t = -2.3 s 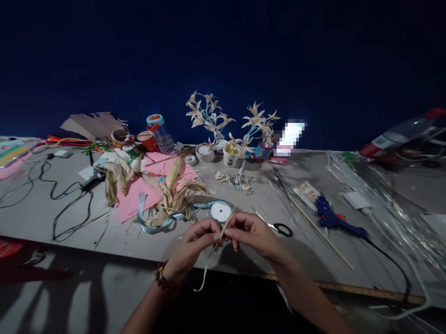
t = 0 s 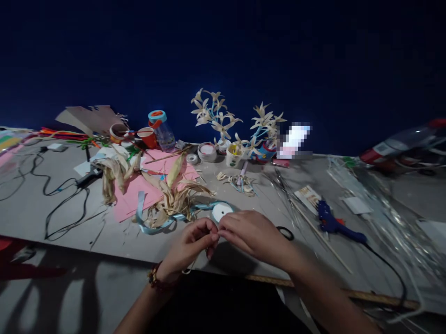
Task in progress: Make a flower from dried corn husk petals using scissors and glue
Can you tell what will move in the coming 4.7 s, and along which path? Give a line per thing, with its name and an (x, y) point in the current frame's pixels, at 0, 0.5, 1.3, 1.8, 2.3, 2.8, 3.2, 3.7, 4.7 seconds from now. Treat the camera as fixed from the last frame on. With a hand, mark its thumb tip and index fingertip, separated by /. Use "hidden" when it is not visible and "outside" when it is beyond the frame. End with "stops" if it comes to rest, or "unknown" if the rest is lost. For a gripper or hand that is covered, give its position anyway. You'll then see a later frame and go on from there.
thin corn husk strip: (217, 236) (238, 244) (238, 247) (232, 249) (238, 236) (239, 240) (237, 246) (250, 233) (244, 240)
left hand: (218, 232)/(214, 236) (240, 243)/(232, 247) (240, 242)/(231, 247) (231, 237)/(225, 243) (242, 237)/(234, 240) (236, 240)/(230, 246) (235, 248)/(230, 252) (253, 235)/(247, 242) (249, 237)/(240, 245)
right hand: (218, 234)/(223, 235) (248, 238)/(246, 248) (250, 245)/(243, 246) (290, 223)/(290, 226) (240, 235)/(240, 234) (265, 220)/(268, 230) (264, 225)/(265, 237) (253, 228)/(254, 238) (250, 237)/(248, 243)

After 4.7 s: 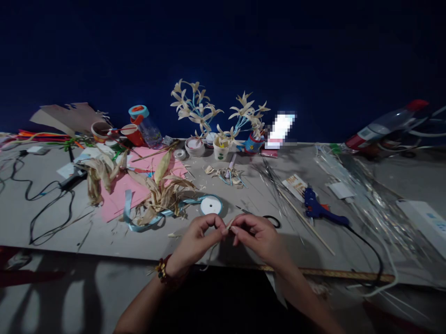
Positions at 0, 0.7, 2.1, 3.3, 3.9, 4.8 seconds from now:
left hand: (229, 228)/(222, 236) (230, 231)/(223, 240) (228, 237)/(221, 242) (222, 233)/(222, 234) (223, 234)/(226, 232) (220, 227)/(219, 229)
right hand: (232, 228)/(230, 234) (245, 219)/(244, 225) (253, 215)/(254, 225) (236, 233)/(239, 240) (229, 238)/(228, 239) (237, 237)/(237, 238)

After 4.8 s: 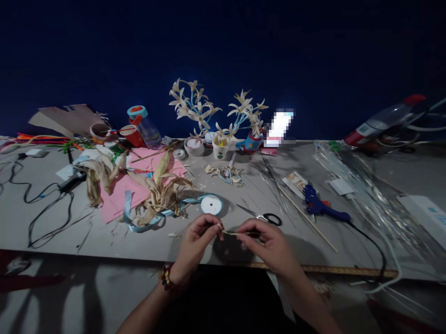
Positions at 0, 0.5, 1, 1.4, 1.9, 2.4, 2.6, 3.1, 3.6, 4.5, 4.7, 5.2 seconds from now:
thin corn husk strip: (229, 233) (228, 235) (229, 239) (228, 238) (228, 239) (230, 242) (230, 241) (228, 242) (228, 234) (232, 236) stops
left hand: (221, 225)/(220, 227) (225, 229)/(222, 231) (223, 228)/(220, 226) (221, 229)/(218, 228) (225, 232)/(223, 231) (226, 233)/(226, 236) (227, 231)/(225, 235) (228, 233)/(226, 232) stops
right hand: (238, 234)/(238, 235) (236, 228)/(238, 226) (237, 230)/(237, 232) (238, 232)/(236, 234) (234, 235)/(231, 236) (235, 237)/(233, 236) (235, 237)/(234, 227) (235, 235)/(227, 236) (238, 232)/(238, 237) (235, 237)/(236, 230) (235, 233)/(237, 235) (244, 223)/(244, 226)

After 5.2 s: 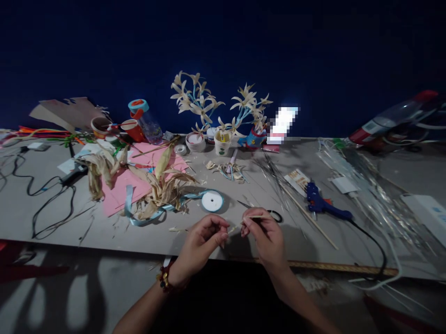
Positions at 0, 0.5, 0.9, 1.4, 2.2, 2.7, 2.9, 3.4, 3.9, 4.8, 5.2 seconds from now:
thin corn husk strip: (234, 230) (236, 229) (237, 229) (235, 230) (232, 227) (231, 253) (230, 256) (224, 242) (223, 232) (228, 230) (229, 227)
left hand: (228, 231)/(227, 228) (231, 234)/(233, 229) (234, 236)/(234, 233) (226, 225)/(226, 234) (220, 228)/(226, 228) (222, 231)/(231, 232) (223, 234)/(225, 237) (221, 225)/(222, 229) (220, 222)/(219, 222) (225, 228)/(223, 228) (229, 229)/(226, 227)
right hand: (244, 218)/(245, 222) (248, 216)/(248, 220) (242, 218)/(243, 223) (247, 230)/(242, 234) (241, 226)/(234, 243) (227, 235)/(223, 254) (225, 238)/(228, 256) (233, 229)/(228, 231) (231, 236)/(224, 238) (234, 224)/(232, 230) (233, 227)/(232, 228)

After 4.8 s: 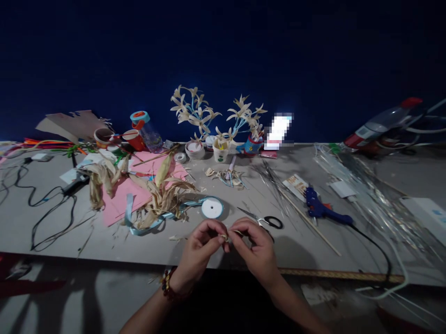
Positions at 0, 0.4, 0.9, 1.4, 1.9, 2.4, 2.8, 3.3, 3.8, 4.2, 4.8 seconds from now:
thin corn husk strip: (227, 238) (228, 235) (227, 233) (224, 230) (223, 229) (225, 231) (229, 241) (228, 240) (227, 240) (228, 238) (231, 236)
right hand: (234, 232)/(232, 237) (232, 234)/(231, 235) (231, 229)/(232, 231) (230, 241)/(222, 239) (233, 233)/(224, 232) (232, 233)/(230, 239) (233, 237)/(234, 240) (234, 242)/(234, 247) (232, 239)/(237, 244) (241, 232)/(246, 237) (235, 235)/(241, 238)

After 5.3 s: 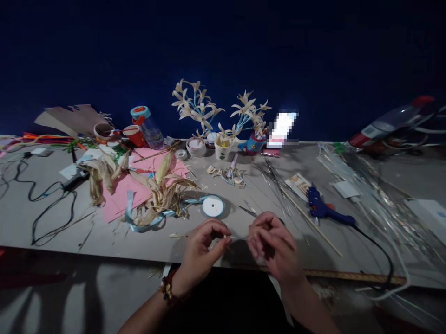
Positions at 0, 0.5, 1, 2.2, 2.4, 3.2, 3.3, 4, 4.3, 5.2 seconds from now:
right hand: (256, 230)/(254, 228) (243, 239)/(240, 242) (239, 242)/(236, 237) (240, 241)/(239, 245) (241, 241)/(239, 245) (238, 243)/(238, 238) (240, 241)/(240, 238) (240, 239)/(243, 241) (241, 239)/(246, 244) (247, 241)/(243, 239)

